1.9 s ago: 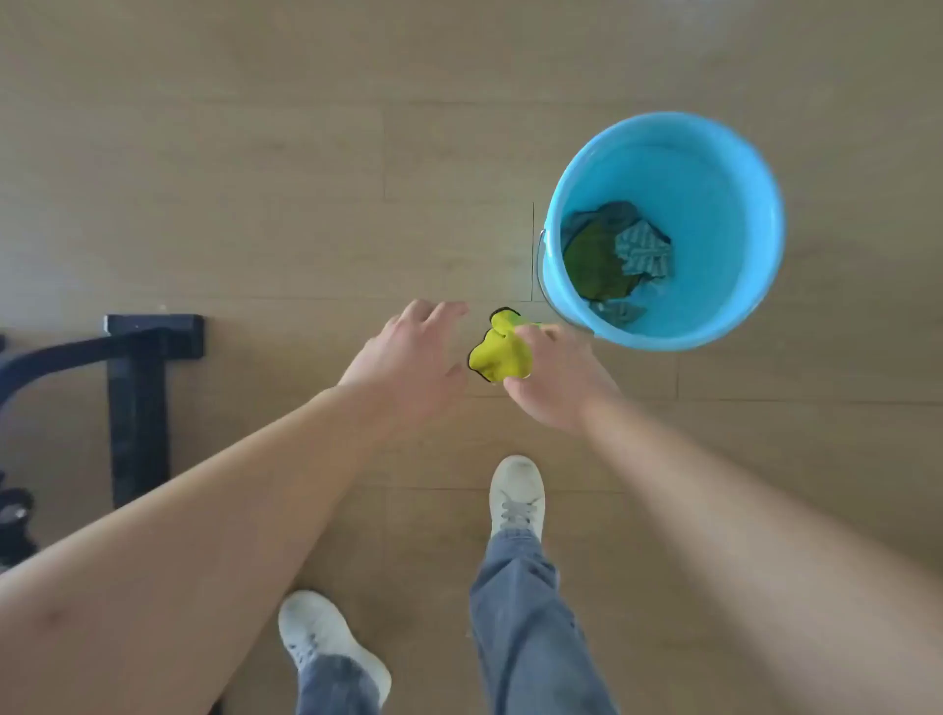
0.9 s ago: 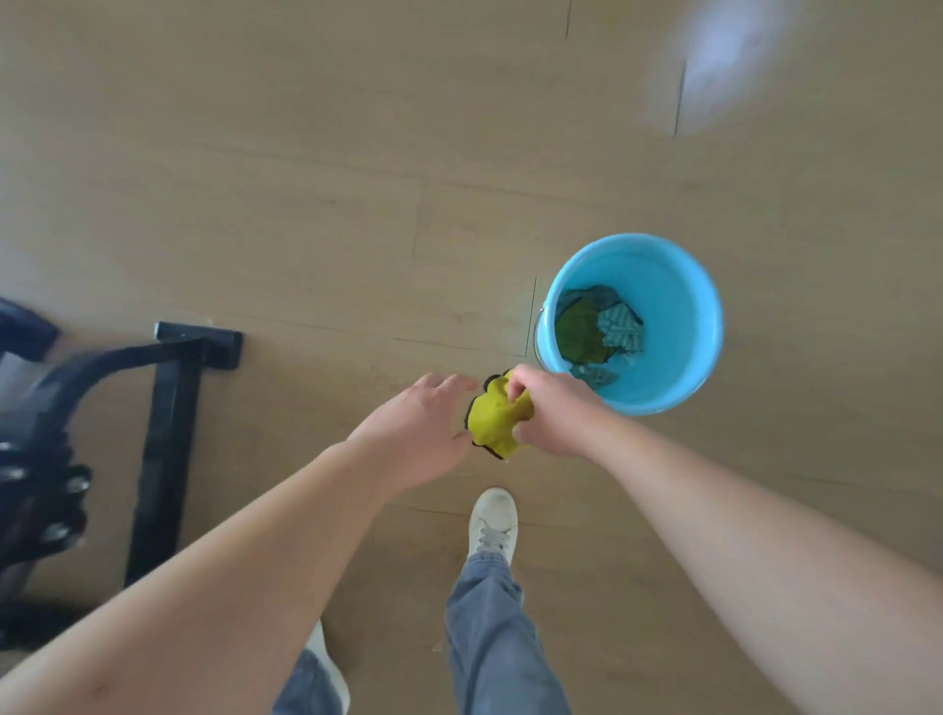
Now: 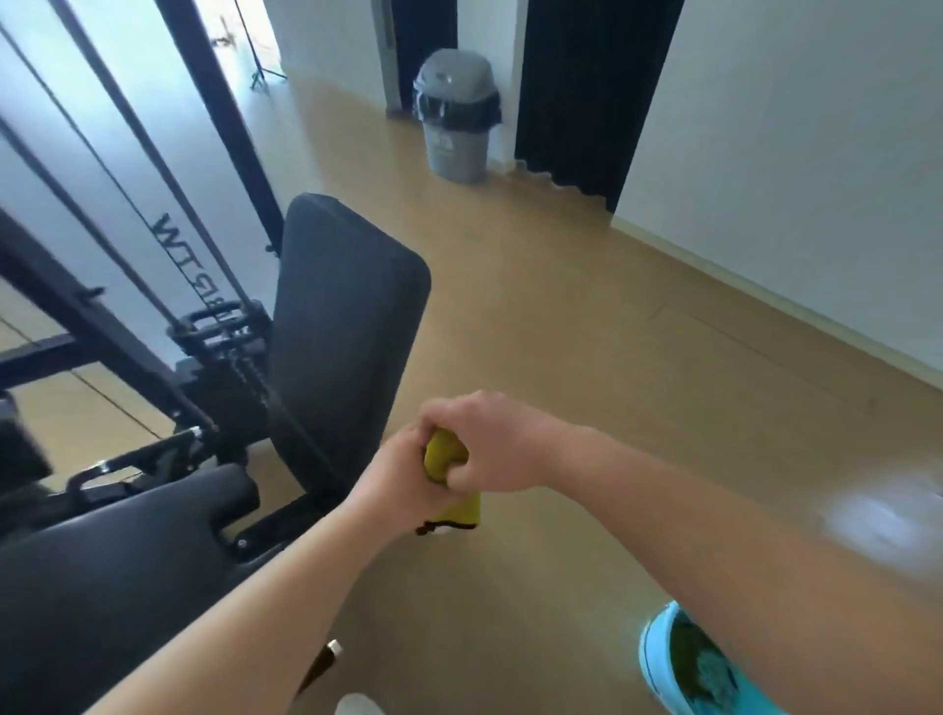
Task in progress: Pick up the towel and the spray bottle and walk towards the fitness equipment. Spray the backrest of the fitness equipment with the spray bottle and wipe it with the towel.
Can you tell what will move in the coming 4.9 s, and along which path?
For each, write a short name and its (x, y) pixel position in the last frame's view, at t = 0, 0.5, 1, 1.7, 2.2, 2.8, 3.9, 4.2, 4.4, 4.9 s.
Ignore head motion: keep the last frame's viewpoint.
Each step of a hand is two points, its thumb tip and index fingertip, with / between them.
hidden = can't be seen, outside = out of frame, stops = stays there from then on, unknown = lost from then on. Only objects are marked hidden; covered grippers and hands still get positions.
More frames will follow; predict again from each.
yellow towel: (449, 475) (159, 447) (137, 387) (174, 338) (168, 356) (185, 352) (246, 321) (267, 319) (281, 318) (289, 324)
white spray bottle with teal label: hidden (191, 550) (233, 456) (277, 376) (217, 354) (222, 354) (290, 349) (306, 353) (322, 365) (337, 382)
left hand: (469, 483)/(460, 442) (182, 430)/(161, 436) (73, 357)/(113, 374) (216, 314)/(218, 331) (221, 353)/(220, 347) (212, 351)/(241, 353) (214, 281)/(257, 299) (235, 278)/(271, 297) (249, 276)/(284, 295) (259, 285)/(297, 302)
right hand: (454, 471)/(425, 439) (250, 484)/(216, 453) (218, 484)/(220, 422) (269, 390)/(245, 329) (209, 332)/(218, 312) (192, 302)/(203, 301) (269, 293)/(295, 279) (287, 300)/(310, 284) (306, 311)/(327, 302) (320, 325)/(345, 312)

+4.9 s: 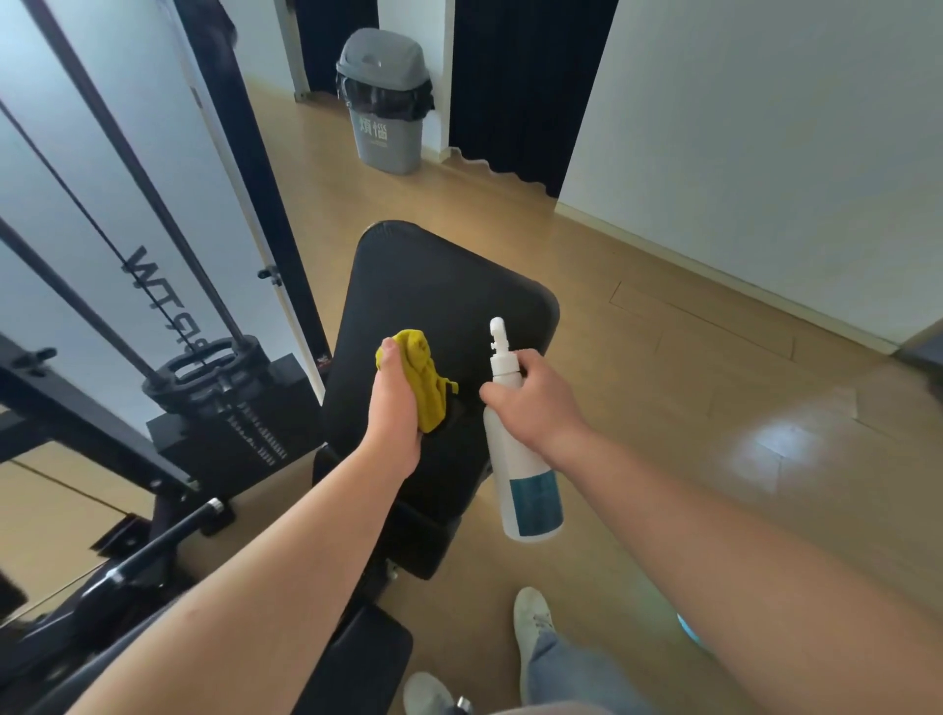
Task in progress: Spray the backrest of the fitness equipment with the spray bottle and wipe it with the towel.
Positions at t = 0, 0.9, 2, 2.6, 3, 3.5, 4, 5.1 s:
yellow towel: (420, 380) (366, 364) (428, 331) (489, 323) (461, 275) (364, 222) (408, 214) (432, 225)
white spray bottle with teal label: (517, 442) (431, 378) (529, 387) (595, 326) (578, 290) (522, 250) (602, 273) (594, 280)
left hand: (392, 341)/(411, 352) (337, 322)/(346, 339) (389, 305)/(377, 311) (532, 324)/(516, 312) (492, 281)/(465, 255) (378, 222)/(366, 219) (397, 208)/(396, 211) (480, 231)/(462, 231)
right hand: (484, 381)/(500, 361) (386, 336)/(394, 304) (478, 332)/(483, 322) (537, 297)/(520, 287) (508, 271)/(494, 264) (460, 243)/(449, 239) (547, 268)/(532, 268) (536, 261)/(523, 258)

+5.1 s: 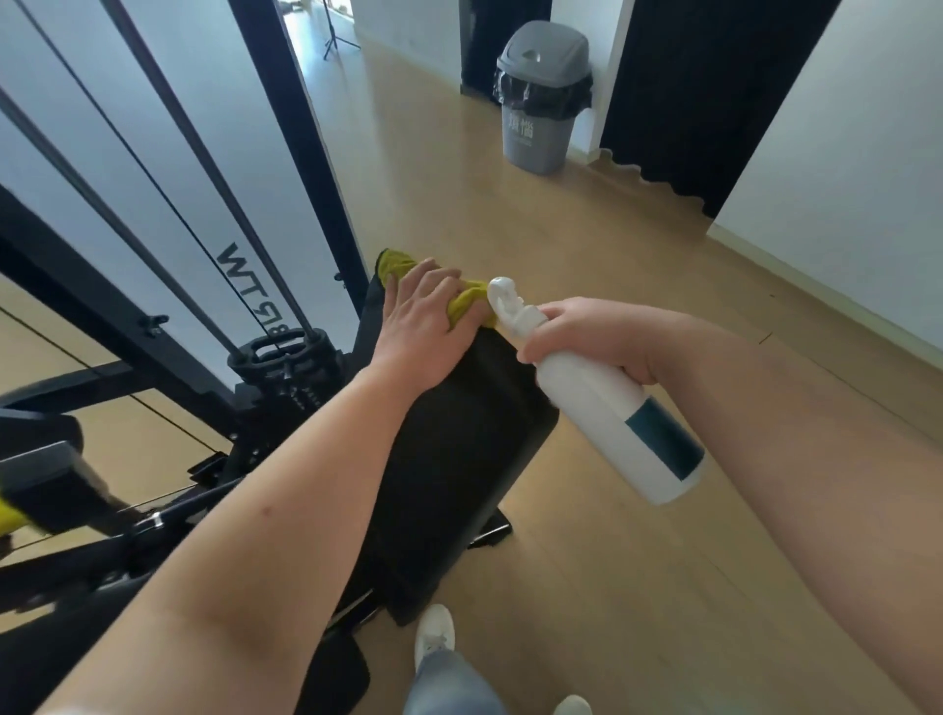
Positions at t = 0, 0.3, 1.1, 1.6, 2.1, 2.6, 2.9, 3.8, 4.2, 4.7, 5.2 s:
yellow towel: (430, 283) (437, 257) (495, 343) (472, 395) (398, 387) (336, 410) (317, 407) (377, 419) (400, 431) (392, 457) (363, 475)
white spray bottle with teal label: (598, 398) (561, 352) (692, 516) (631, 575) (497, 569) (405, 498) (370, 463) (447, 561) (502, 641) (488, 640) (432, 596)
left hand: (482, 300)/(473, 291) (434, 240)/(439, 257) (549, 381)/(548, 369) (510, 433)/(496, 384) (376, 373)/(385, 362) (305, 391)/(323, 385) (288, 389)/(307, 383) (358, 400)/(360, 387) (398, 424)/(384, 396) (384, 449)/(370, 418) (354, 464)/(344, 436)
right hand: (521, 359)/(514, 348) (487, 319)/(487, 309) (604, 470)/(591, 448) (553, 520)/(544, 500) (428, 496)/(447, 475) (354, 441)/(371, 421) (326, 410)/(348, 400) (406, 495)/(423, 476) (458, 553)/(466, 540) (438, 554)/(456, 535) (382, 533)/(391, 518)

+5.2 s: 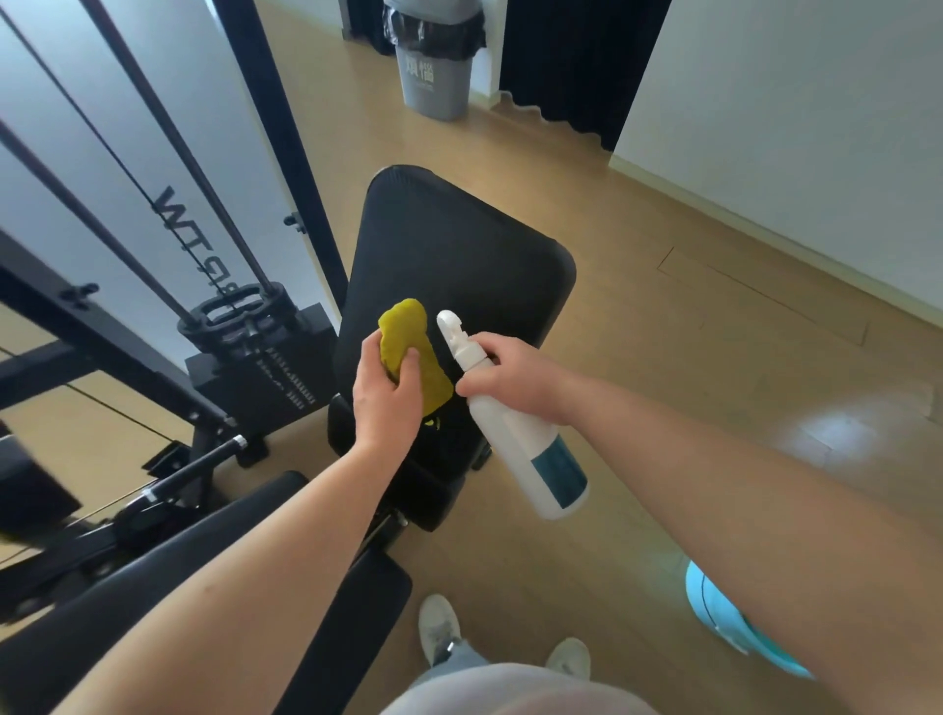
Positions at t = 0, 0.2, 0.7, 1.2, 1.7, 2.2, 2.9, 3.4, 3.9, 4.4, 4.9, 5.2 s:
yellow towel: (414, 355) (420, 351) (482, 324) (416, 268) (414, 277) (389, 237) (416, 234) (496, 287) (448, 226) (493, 347) (424, 416) (403, 425)
white spray bottle with teal label: (513, 423) (515, 408) (560, 379) (489, 350) (512, 371) (517, 378) (552, 380) (571, 364) (588, 378) (611, 450) (567, 489) (545, 502)
left hand: (407, 344)/(386, 326) (413, 344)/(394, 323) (539, 363)/(494, 298) (455, 286)/(410, 243) (434, 280)/(405, 255) (406, 218)/(368, 214) (440, 218)/(397, 219) (526, 305)/(511, 275) (466, 211)/(440, 195) (503, 351)/(498, 339) (425, 416)/(407, 396) (405, 424)/(396, 411)
right hand: (457, 385)/(461, 372) (462, 361)/(474, 354) (514, 331)/(507, 303) (441, 305)/(441, 281) (467, 332)/(470, 315) (478, 333)/(478, 317) (508, 335)/(508, 313) (533, 320)/(537, 309) (550, 335)/(560, 324) (571, 399)/(572, 389) (515, 442)/(518, 432) (488, 459)/(488, 444)

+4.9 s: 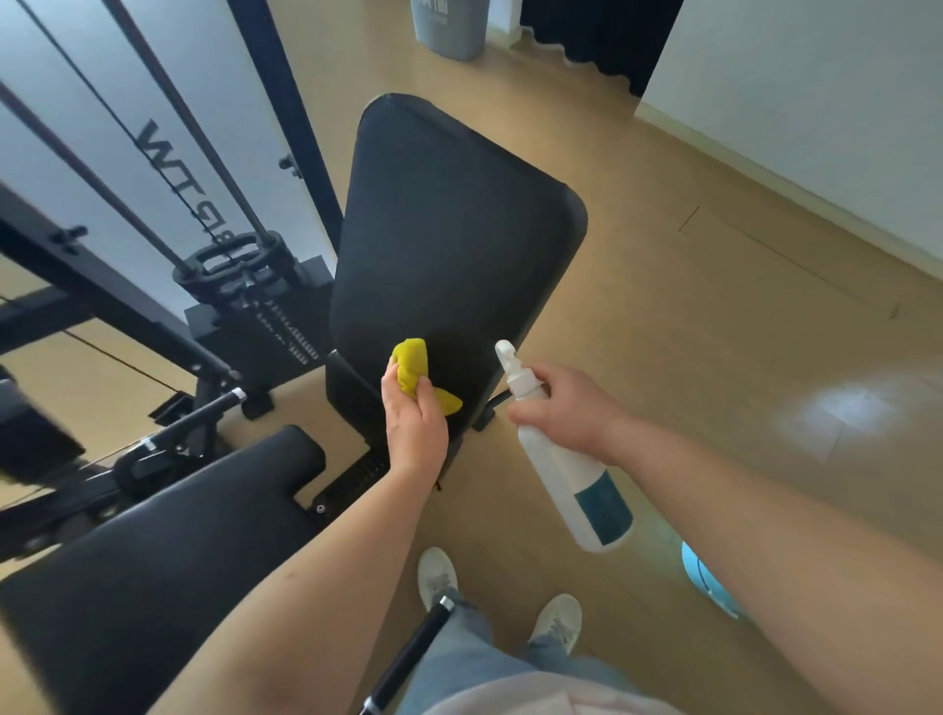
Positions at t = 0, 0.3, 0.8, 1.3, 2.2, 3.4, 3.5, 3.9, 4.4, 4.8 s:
yellow towel: (417, 374) (396, 383) (374, 387) (352, 387) (325, 355) (289, 346) (290, 345) (300, 339) (315, 329) (342, 326)
white spray bottle with teal label: (563, 457) (539, 469) (506, 496) (478, 470) (434, 405) (384, 383) (381, 381) (386, 360) (422, 364) (469, 396)
left hand: (418, 375)/(401, 354) (397, 383)/(388, 369) (375, 389)/(362, 371) (350, 390)/(335, 373) (321, 361)/(308, 342) (288, 348)/(272, 333) (288, 347)/(274, 332) (298, 341)/(285, 324) (312, 334)/(295, 313) (342, 331)/(322, 305)
right hand: (511, 405)/(515, 396) (481, 422)/(483, 406) (443, 468)/(445, 449) (417, 447)/(422, 428) (384, 363)/(394, 336) (324, 360)/(334, 343) (323, 359)/(332, 344) (332, 319)/(346, 303) (371, 311)/(381, 303) (414, 338)/(425, 332)

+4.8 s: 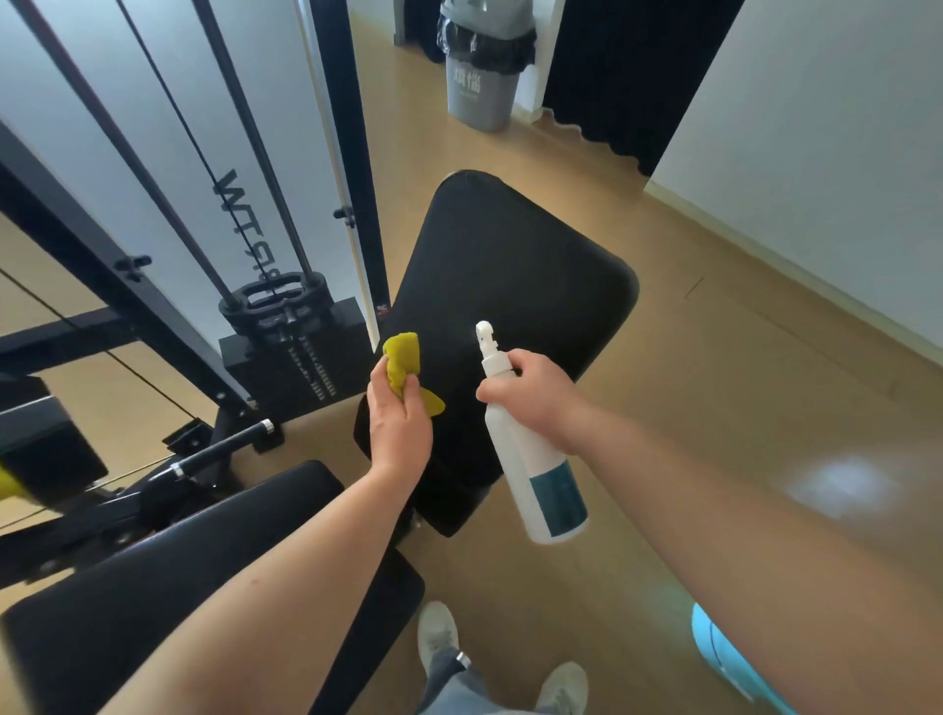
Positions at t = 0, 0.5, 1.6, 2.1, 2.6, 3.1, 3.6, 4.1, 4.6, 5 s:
yellow towel: (405, 369) (492, 367) (419, 280) (445, 298) (463, 373) (391, 314) (432, 391) (377, 348) (431, 412) (484, 413)
white spray bottle with teal label: (528, 444) (604, 464) (526, 359) (528, 360) (528, 365) (470, 363) (478, 393) (477, 401) (541, 447) (624, 486)
left hand: (407, 373)/(388, 348) (500, 381)/(474, 347) (439, 271)/(409, 264) (469, 309)/(446, 275) (538, 374)/(480, 335) (415, 311)/(385, 295) (482, 406)/(433, 371) (391, 346)/(365, 337) (447, 410)/(413, 404) (495, 411)/(466, 395)
right hand: (480, 385)/(488, 380) (557, 399)/(562, 393) (482, 310)/(484, 285) (481, 311)/(482, 290) (478, 318)/(477, 298) (423, 324)/(422, 308) (430, 356)/(433, 339) (435, 361)/(437, 350) (490, 405)/(492, 390) (572, 432)/(571, 413)

